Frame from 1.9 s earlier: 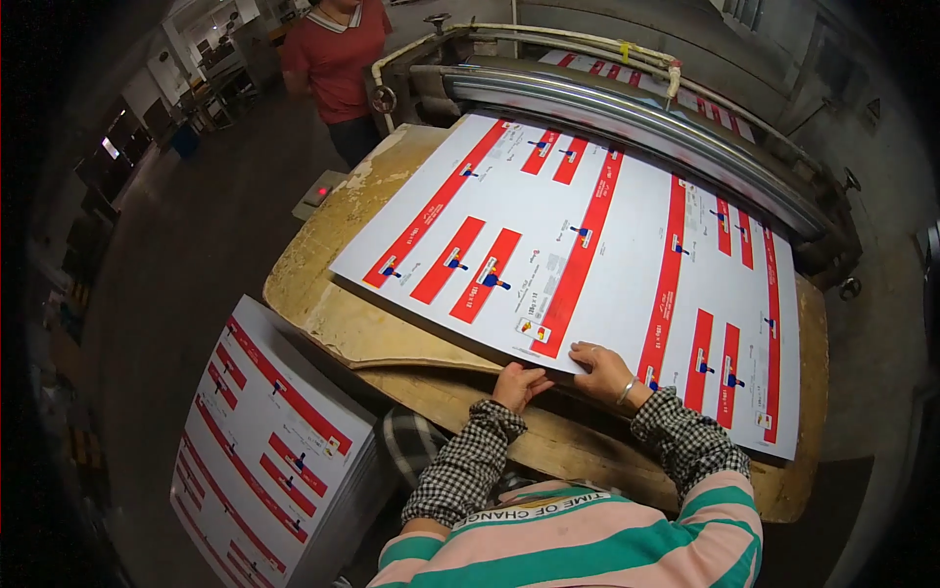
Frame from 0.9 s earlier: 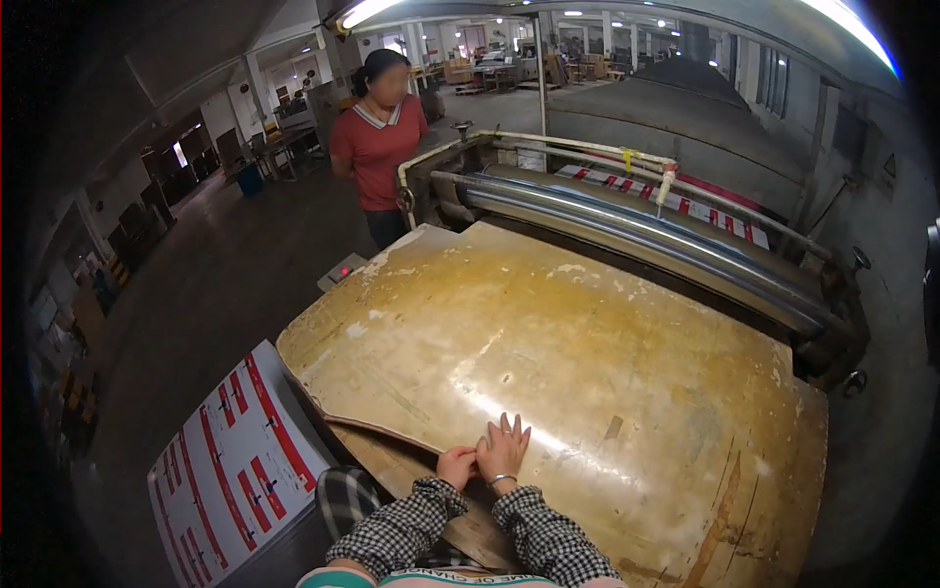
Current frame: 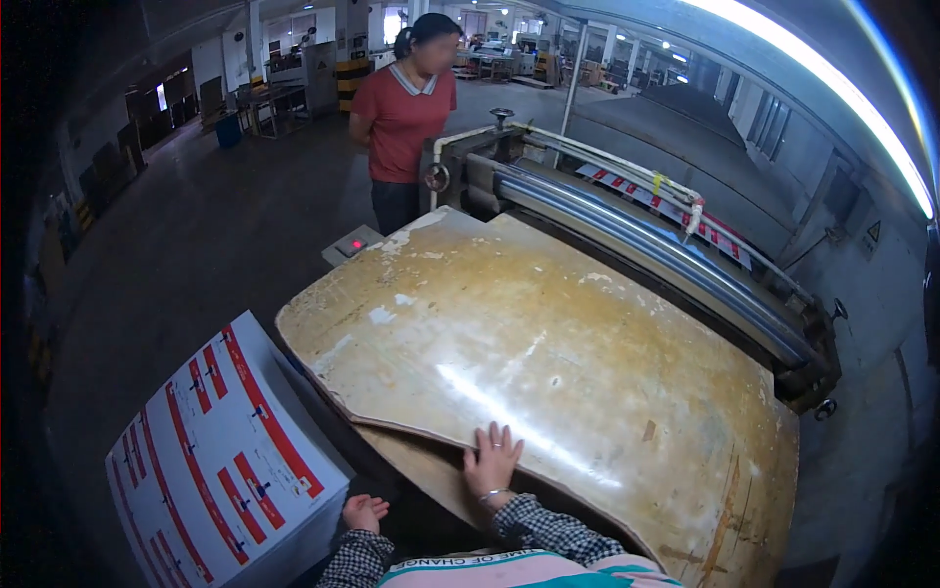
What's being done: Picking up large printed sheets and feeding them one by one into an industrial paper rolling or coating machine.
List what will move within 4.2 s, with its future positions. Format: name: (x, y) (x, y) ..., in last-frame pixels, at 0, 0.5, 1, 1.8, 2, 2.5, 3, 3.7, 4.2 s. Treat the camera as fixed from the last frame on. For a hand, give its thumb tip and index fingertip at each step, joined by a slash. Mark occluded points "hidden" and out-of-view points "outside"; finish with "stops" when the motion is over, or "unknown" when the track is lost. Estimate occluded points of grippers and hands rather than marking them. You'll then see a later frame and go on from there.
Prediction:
left hand: (368, 499)/(369, 496) (320, 554)/(325, 554) outside (320, 508)/(327, 511) (319, 509)/(327, 514) (312, 431)/(320, 436) outside (279, 579)/(287, 577) (235, 532)/(248, 530)
right hand: (471, 452)/(483, 432) (478, 447)/(491, 427) (464, 354)/(472, 355) (403, 409)/(408, 410) (402, 406)/(404, 405) (371, 414)/(373, 415) (340, 474)/(359, 456) (351, 463)/(376, 446) (347, 454)/(375, 452)

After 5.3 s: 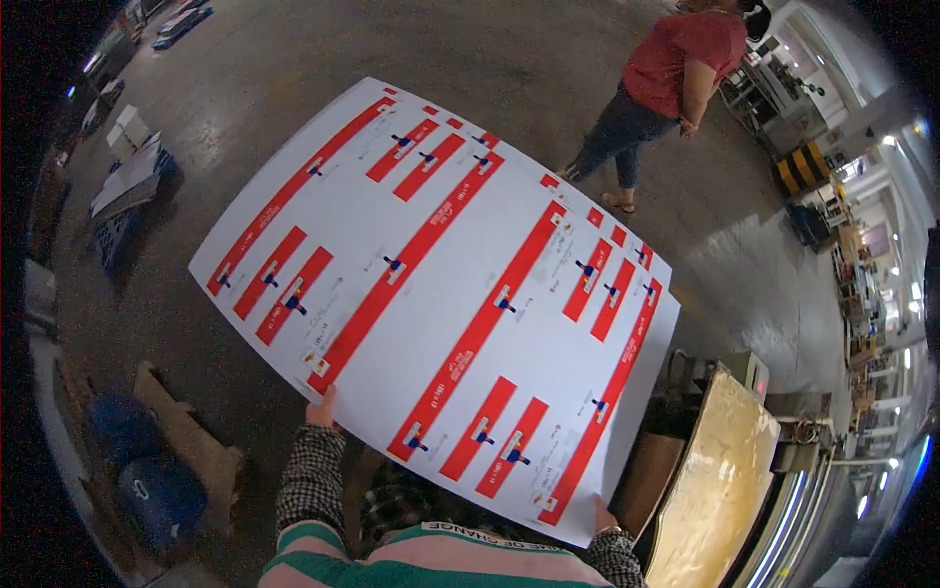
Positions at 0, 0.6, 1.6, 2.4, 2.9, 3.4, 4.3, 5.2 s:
batch of red-and-white printed sheets: (448, 294) (445, 270) (406, 309) (430, 386) (397, 387) (436, 524) (528, 503) (500, 532)
left hand: (322, 378)/(325, 387) (232, 307)/(244, 304) (207, 259)/(207, 246) (172, 352)/(174, 314) (236, 237)/(246, 221) (393, 272)/(404, 258) (425, 306)/(434, 300) (427, 179)/(436, 174)
right hand: (596, 500)/(594, 500) (635, 493)/(638, 490) (619, 507)/(617, 511) outside outside/(427, 584) outside unknown

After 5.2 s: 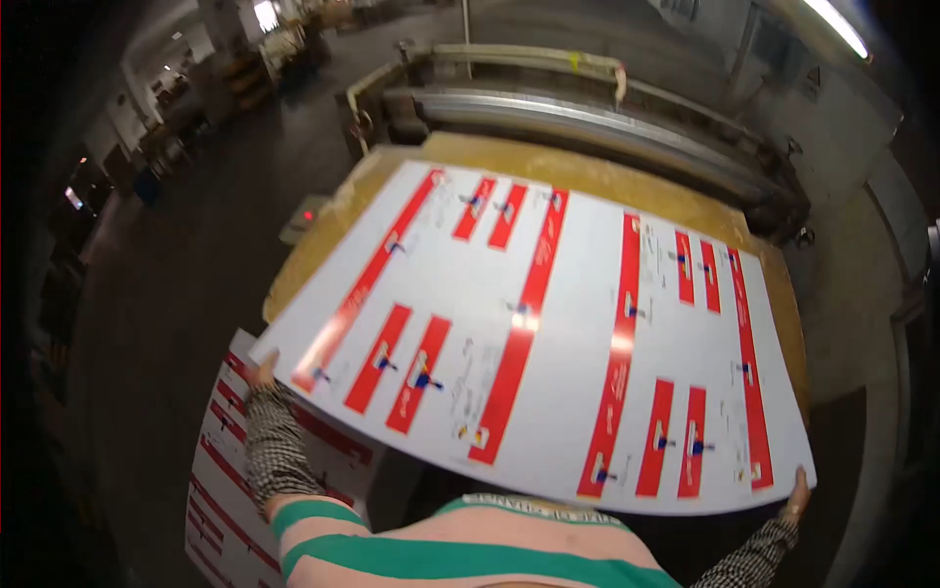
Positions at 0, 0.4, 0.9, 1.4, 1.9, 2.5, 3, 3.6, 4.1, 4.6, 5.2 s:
batch of red-and-white printed sheets: (566, 323) (571, 332) (579, 327) (580, 320) (575, 335) (568, 335) (564, 352) (567, 353) (566, 340) (564, 342) (565, 377)
left hand: (248, 363)/(249, 359) (283, 324)/(274, 330) (254, 329)/(262, 340) (327, 386)/(341, 392) (476, 461)/(483, 458) (487, 462)/(493, 455) (470, 456)/(477, 449) (483, 454)/(489, 442) (499, 461)/(501, 453) (500, 472)/(505, 465) (492, 478)/(493, 469)
right hand: (794, 463)/(789, 460) (789, 454)/(791, 463) (781, 481)/(779, 492) (775, 511)/(753, 525) (776, 501)/(754, 510) (778, 494)/(760, 511) (772, 483)/(753, 505) (773, 483)/(754, 505) (597, 463)/(615, 435) (545, 476)/(550, 470) (539, 469)/(553, 460)

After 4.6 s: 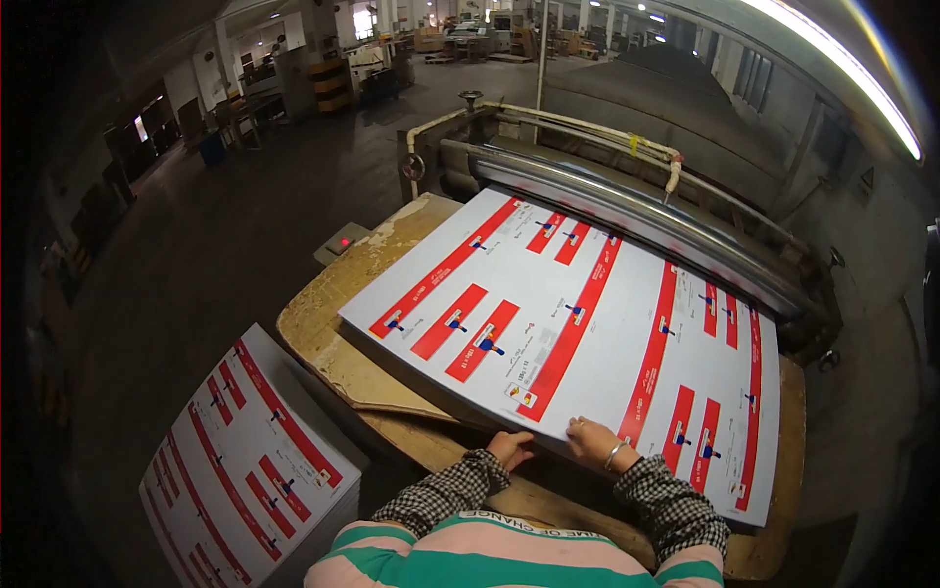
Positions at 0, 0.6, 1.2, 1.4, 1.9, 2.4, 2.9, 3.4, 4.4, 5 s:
batch of red-and-white printed sheets: (605, 323) (602, 352) (606, 342) (606, 342) (598, 360) stops
large red-and-white printed sheet: (605, 320) (613, 325) (655, 177) (655, 177) (655, 177) hidden hidden hidden hidden hidden
large red-and-white printed sheet: hidden hidden (610, 332) (612, 322) (620, 311) (633, 261) hidden hidden hidden hidden
large red-and-white printed sheet: hidden hidden hidden hidden hidden (609, 333) (608, 338) (623, 279) hidden hidden
large red-and-white printed sheet: hidden hidden hidden hidden hidden hidden hidden (598, 360) (626, 280) hidden
large red-and-white printed sheet: hidden hidden hidden hidden hidden hidden hidden hidden (597, 363) (609, 336)
left hand: (533, 435)/(537, 431) (524, 441)/(525, 435) (525, 441)/(532, 434) (516, 433)/(524, 430) (524, 438)/(529, 435) (522, 434)/(531, 432) (517, 433)/(527, 432) (526, 439)/(533, 433) (519, 446)/(527, 440) (514, 437)/(526, 434)
right hand: (573, 440)/(577, 437) (569, 434)/(580, 429) (563, 442)/(563, 433) (579, 420)/(580, 417) (568, 424)/(575, 413) (574, 432)/(571, 424) (567, 445)/(566, 434) (565, 442)/(564, 425) (549, 457)/(548, 422) (555, 448)/(553, 433)

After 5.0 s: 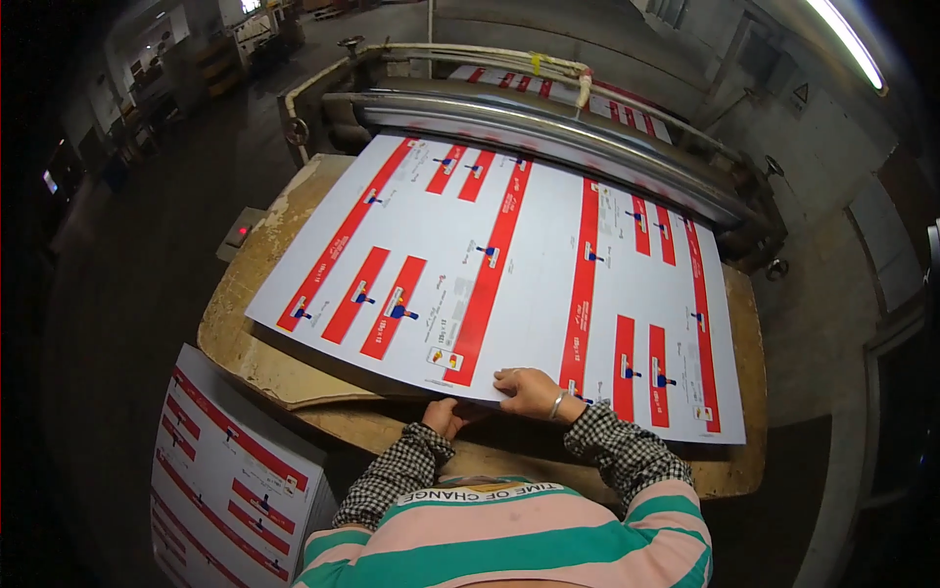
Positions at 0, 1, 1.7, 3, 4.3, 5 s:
large red-and-white printed sheet: hidden (541, 276) (543, 202) hidden hidden hidden
large red-and-white printed sheet: hidden hidden hidden hidden (535, 278) (550, 182)
right hand: (506, 401)/(500, 383) (503, 402)/(498, 387) (515, 384)/(511, 372) (502, 389)/(506, 384) (501, 395)/(492, 380) (514, 373)/(507, 361)

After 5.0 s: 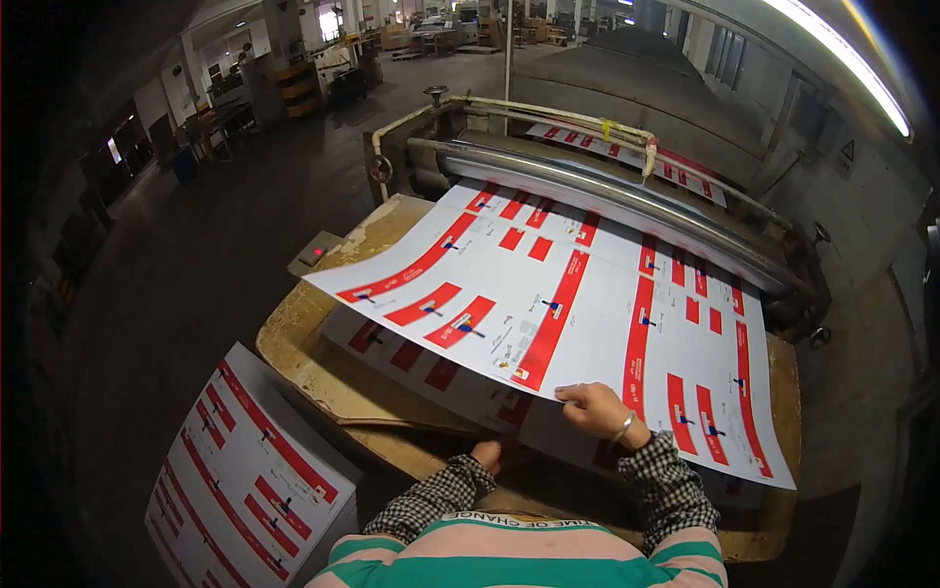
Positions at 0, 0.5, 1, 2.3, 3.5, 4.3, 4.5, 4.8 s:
large red-and-white printed sheet: (599, 316) (598, 311) (618, 250) hidden hidden hidden hidden hidden
large red-and-white printed sheet: hidden hidden hidden hidden (618, 317) (631, 247) (631, 247) hidden
right hand: (566, 414)/(560, 403) (549, 431)/(551, 421) (555, 443)/(549, 418) (559, 425)/(550, 409) (550, 434)/(546, 422) (563, 423)/(562, 414) (567, 427)/(561, 416) (562, 421)/(562, 412)

